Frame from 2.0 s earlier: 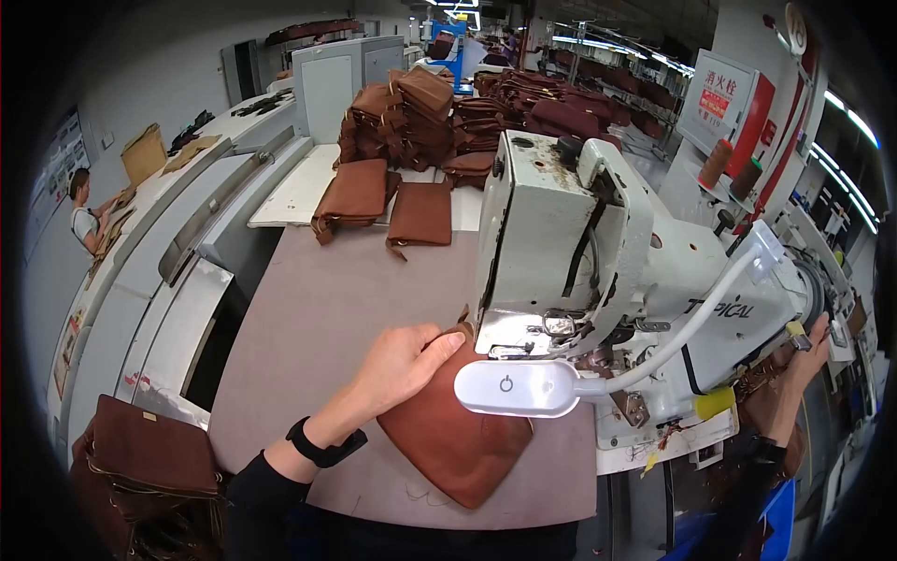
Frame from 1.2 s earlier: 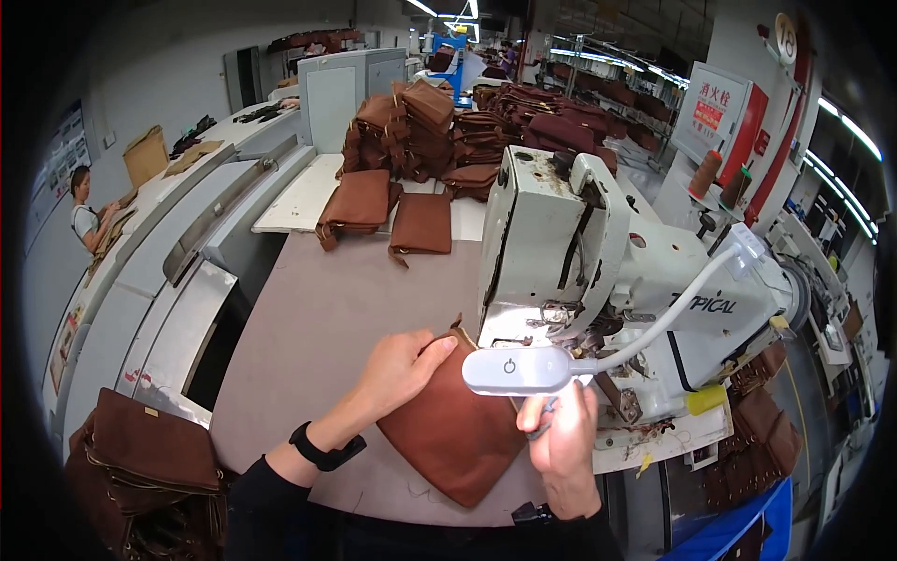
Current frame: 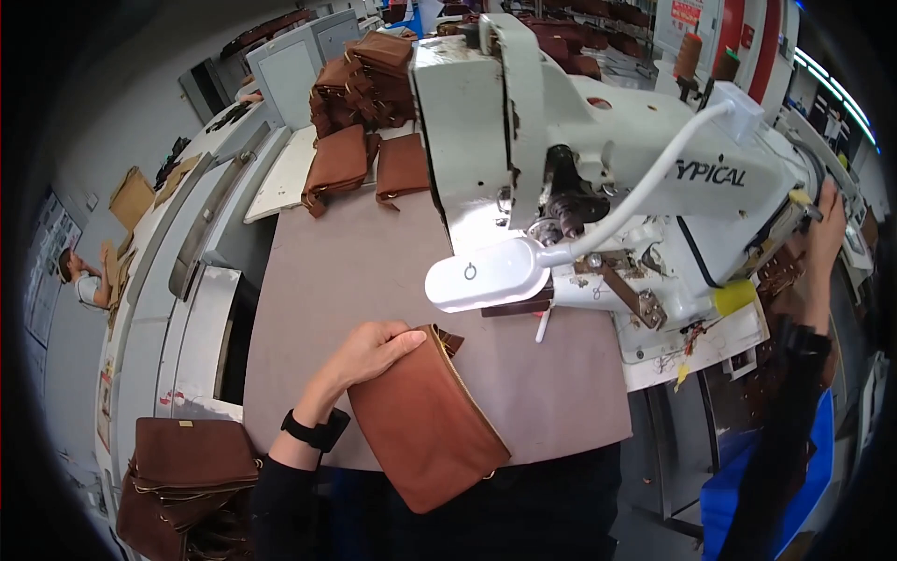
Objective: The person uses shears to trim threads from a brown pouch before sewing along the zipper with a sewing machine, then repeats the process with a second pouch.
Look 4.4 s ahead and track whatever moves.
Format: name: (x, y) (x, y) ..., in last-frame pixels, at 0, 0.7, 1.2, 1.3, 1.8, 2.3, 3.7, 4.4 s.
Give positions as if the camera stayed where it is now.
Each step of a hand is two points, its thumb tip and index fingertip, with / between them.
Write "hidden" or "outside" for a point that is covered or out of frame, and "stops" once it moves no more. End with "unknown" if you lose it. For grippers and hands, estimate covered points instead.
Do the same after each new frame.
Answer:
brown leather zipper pouch: (428, 419) (434, 400) (469, 429) (469, 430) (470, 431) (469, 432) (470, 395) (469, 399)
small metal thread snips: hidden (510, 403) (503, 391) (503, 386) (493, 381) (481, 380) (543, 375) (519, 369)
left hand: (423, 335)/(408, 353) (440, 383)/(428, 352) (460, 399)/(468, 386) (461, 397)/(469, 388) (464, 394)/(472, 391) (462, 401)/(470, 392) (520, 436)/(513, 401) (522, 438)/(525, 404)
right hand: (825, 182)/(826, 178) (495, 406)/(508, 392) (491, 402)/(506, 390) (492, 397)/(505, 387) (489, 390)/(499, 382) (482, 387)/(496, 385) (524, 382)/(535, 372) (522, 380)/(540, 371)

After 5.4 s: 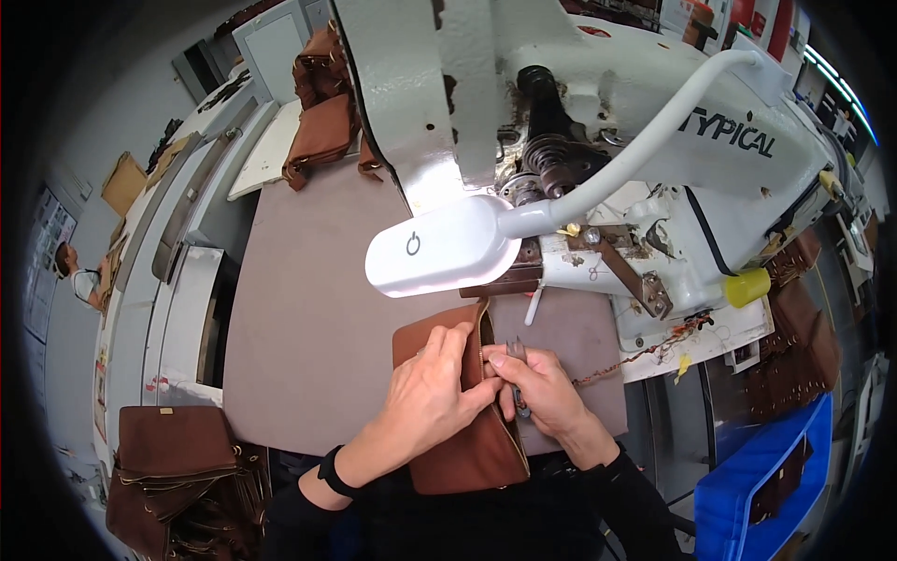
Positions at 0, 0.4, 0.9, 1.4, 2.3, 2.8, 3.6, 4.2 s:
brown leather zipper pouch: (460, 414) (476, 440) (466, 459) stops
small metal thread snips: (517, 376) (503, 387) (484, 402) (488, 402) (497, 414) (497, 413) (501, 418) (503, 419)
left hand: (491, 376)/(467, 334) (431, 412)/(460, 378) (439, 423)/(455, 395) (443, 424)/(458, 396) (451, 431)/(467, 406) stops
right hand: (495, 357)/(477, 357) (486, 346)/(478, 355) (467, 416)/(485, 398) (474, 414)/(492, 399) (481, 426)/(496, 411) (477, 421)/(493, 412) (478, 421)/(497, 415) (482, 421)/(501, 414)

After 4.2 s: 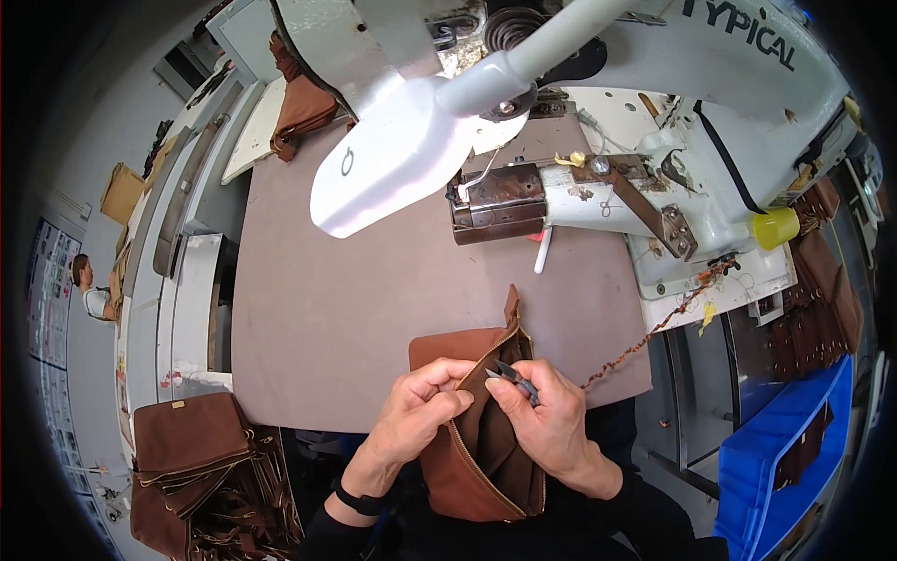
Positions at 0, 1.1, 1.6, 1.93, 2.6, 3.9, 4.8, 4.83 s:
small metal thread snips: (516, 380) (526, 403) (525, 400) (549, 389) (527, 386) (532, 393) (524, 380) (523, 380)
left hand: (465, 394)/(482, 370) (475, 407)/(490, 379) (487, 410)/(509, 374) (480, 402)/(497, 373) stops
right hand: (493, 383)/(514, 375) (499, 393)/(514, 373) (520, 394)/(529, 388) (523, 387)/(546, 378) (507, 400)/(525, 382) (508, 401)/(523, 379) (515, 390)/(527, 381) (515, 391)/(529, 383)

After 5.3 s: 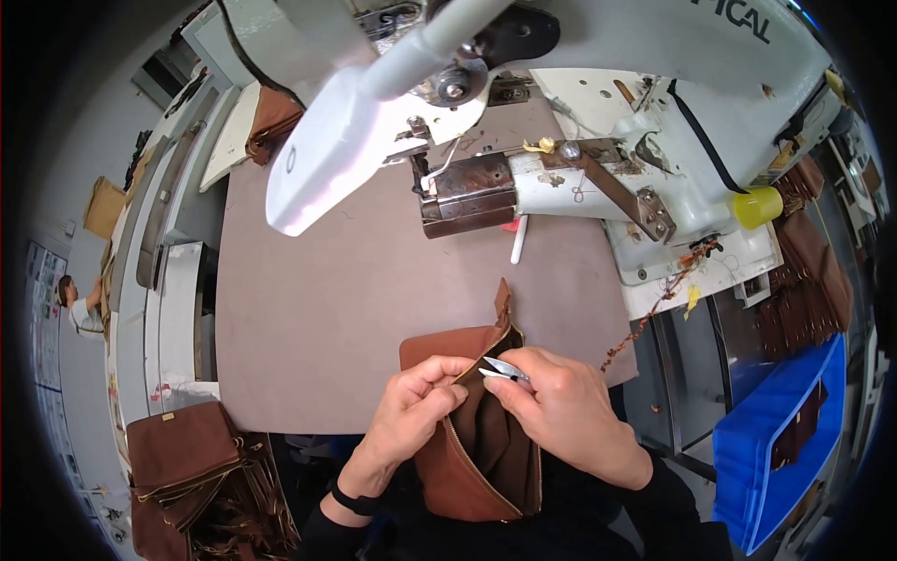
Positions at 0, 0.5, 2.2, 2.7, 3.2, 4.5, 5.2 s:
brown leather zipper pouch: (475, 429) (473, 429) (424, 414) (424, 430) (430, 437) (439, 436) (437, 435)
small metal thread snips: (506, 370) (547, 357) (507, 356) (434, 356) (466, 363) (501, 367) (478, 365)
left hand: (456, 388)/(476, 365) (455, 386)/(473, 366) (365, 399)/(377, 386) (364, 407)/(375, 395) (370, 404)/(385, 396) (446, 358)/(453, 346) (454, 345)/(440, 366)
right hand: (497, 382)/(512, 372) (505, 356)/(513, 318) (482, 344)/(489, 335) (426, 371)/(435, 326) (442, 361)/(456, 352) (490, 382)/(511, 359) (477, 378)/(498, 373)

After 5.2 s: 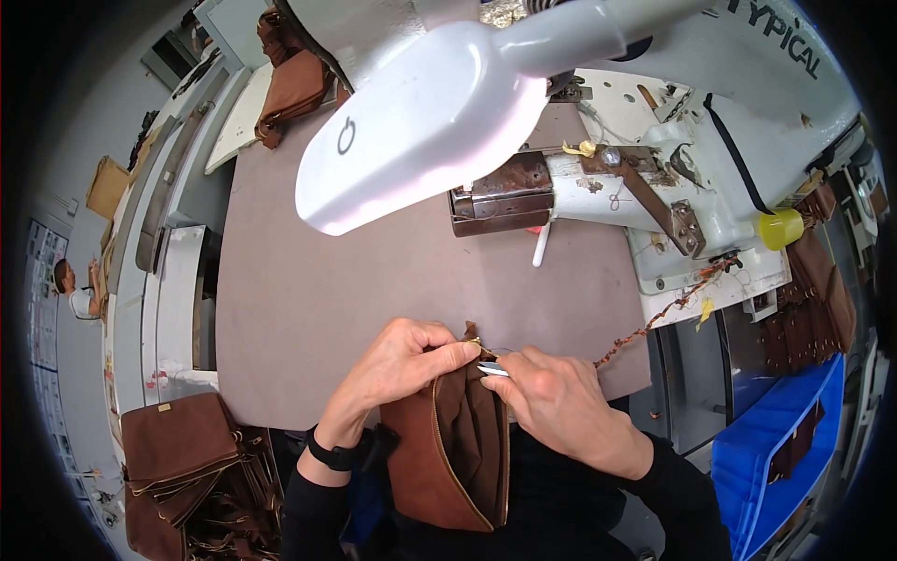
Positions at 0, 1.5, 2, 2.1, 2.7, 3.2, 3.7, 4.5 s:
small metal thread snips: (495, 369) (496, 365) (495, 365) (496, 364) (509, 360) (536, 378) (537, 387) (505, 376)
left hand: (470, 347)/(454, 368) (479, 346)/(454, 368) (484, 347)/(453, 368) (485, 349)/(455, 368) (481, 347)/(459, 367) (469, 380)/(479, 359) (479, 397)/(489, 383) (479, 397)/(490, 382)
right hand: (493, 383)/(515, 378) (499, 380)/(521, 375) (504, 375)/(525, 370) (503, 373)/(525, 369) (483, 367)/(488, 351) (502, 371)/(505, 375) (513, 403)/(536, 375) (515, 387)/(527, 382)

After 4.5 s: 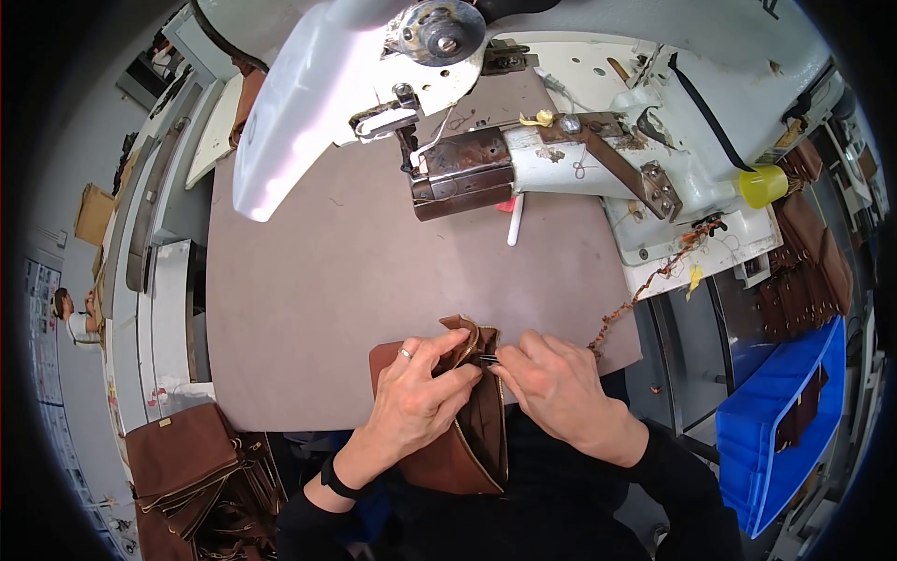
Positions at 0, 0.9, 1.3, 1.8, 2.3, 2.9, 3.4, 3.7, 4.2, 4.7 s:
small metal thread snips: (489, 359) (516, 357) (501, 355) (493, 350) (511, 358) (519, 383) (532, 414) (505, 406) (495, 404) (494, 402)
left hand: (466, 383)/(474, 367) (464, 379)/(469, 367) (460, 374)/(462, 366) (460, 372)/(463, 364) (471, 351)/(475, 331) (456, 426)/(472, 409) (449, 435)/(468, 420) stops
right hand: (500, 369)/(513, 363) (502, 361)/(508, 342) (493, 359)/(501, 348) (491, 362)/(508, 352) (496, 360)/(512, 357) (500, 390)/(514, 397) (509, 417)/(527, 419) (497, 414)/(524, 423) (491, 415)/(511, 416) (492, 409)/(516, 413)

